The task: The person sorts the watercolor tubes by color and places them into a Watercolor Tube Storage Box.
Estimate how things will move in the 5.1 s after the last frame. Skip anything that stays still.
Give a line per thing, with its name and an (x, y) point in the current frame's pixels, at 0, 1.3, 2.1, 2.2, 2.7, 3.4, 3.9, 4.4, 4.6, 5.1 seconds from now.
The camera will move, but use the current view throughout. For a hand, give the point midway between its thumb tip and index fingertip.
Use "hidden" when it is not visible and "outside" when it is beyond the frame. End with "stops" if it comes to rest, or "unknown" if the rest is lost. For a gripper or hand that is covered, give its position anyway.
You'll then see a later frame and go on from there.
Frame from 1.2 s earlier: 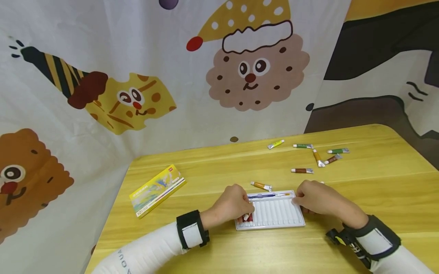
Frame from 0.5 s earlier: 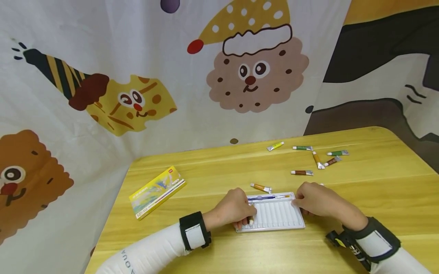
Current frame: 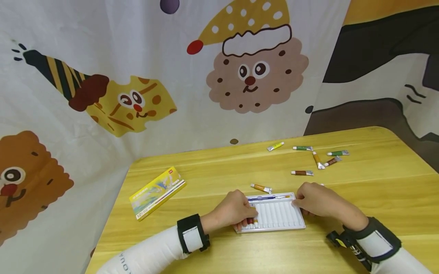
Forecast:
ochre paint tube: (261, 188) (261, 188) (261, 188) (261, 188) (261, 188) (261, 188) (262, 189) (263, 189) (263, 189) (256, 181)
left hand: (256, 221) (255, 226) (254, 225) (254, 221) (250, 186) (259, 187) (260, 191) (263, 192) (263, 192) (258, 184)

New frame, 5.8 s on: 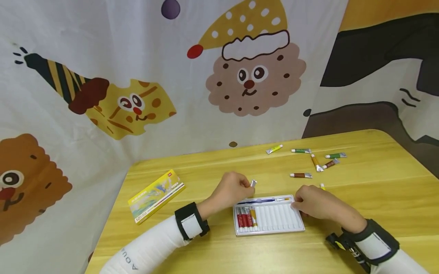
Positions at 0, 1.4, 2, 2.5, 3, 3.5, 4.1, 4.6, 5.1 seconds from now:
ochre paint tube: (252, 186) (258, 221) stops
left hand: (254, 194) (258, 221) (259, 224) (259, 227) (258, 227) (258, 226) (258, 227) (245, 210) (240, 211)

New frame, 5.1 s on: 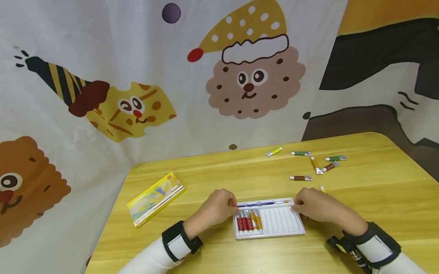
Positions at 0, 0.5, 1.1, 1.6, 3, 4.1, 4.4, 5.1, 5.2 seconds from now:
ochre paint tube: (316, 165) (314, 164) (312, 164) (310, 166) (271, 202) (260, 220) (262, 223) stops
left hand: (240, 213) (239, 216) (236, 218) (237, 213) (274, 203) (262, 219) (262, 223) stops
right hand: (299, 212) (319, 169) (320, 172) (318, 174) (278, 201) (303, 217) stops

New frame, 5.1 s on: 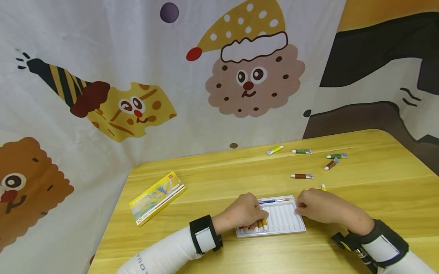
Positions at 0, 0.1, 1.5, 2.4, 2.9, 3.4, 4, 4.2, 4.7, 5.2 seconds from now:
brown paint tube: (301, 176) (301, 176) (301, 176) (301, 176) (301, 176) (301, 176) (299, 175) (299, 175) (296, 167) (288, 187)
left hand: (264, 222) (265, 221) (263, 226) (232, 223) stops
right hand: (302, 216) (302, 216) (301, 215) (301, 215) (302, 211) (316, 163) (299, 179) (299, 179) (293, 172) (284, 193)

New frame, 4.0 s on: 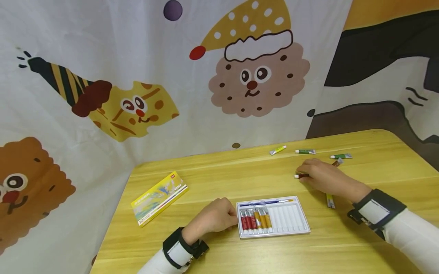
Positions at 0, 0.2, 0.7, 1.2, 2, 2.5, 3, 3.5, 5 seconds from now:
brown paint tube: (303, 176) (303, 176) (300, 168) (293, 188) (274, 220) stops
right hand: (303, 179) (302, 180) (297, 173) (289, 194) (275, 227) (278, 224) (279, 232) (280, 231) (320, 158)

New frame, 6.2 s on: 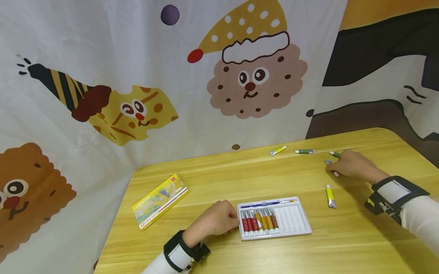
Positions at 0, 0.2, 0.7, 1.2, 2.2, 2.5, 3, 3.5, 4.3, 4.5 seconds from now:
dark brown paint tube: (331, 167) (328, 166) (305, 174) (286, 200) (279, 221) stops
right hand: (337, 173) (332, 171) (309, 179) (290, 208) (284, 225) (283, 224) (287, 226) stops

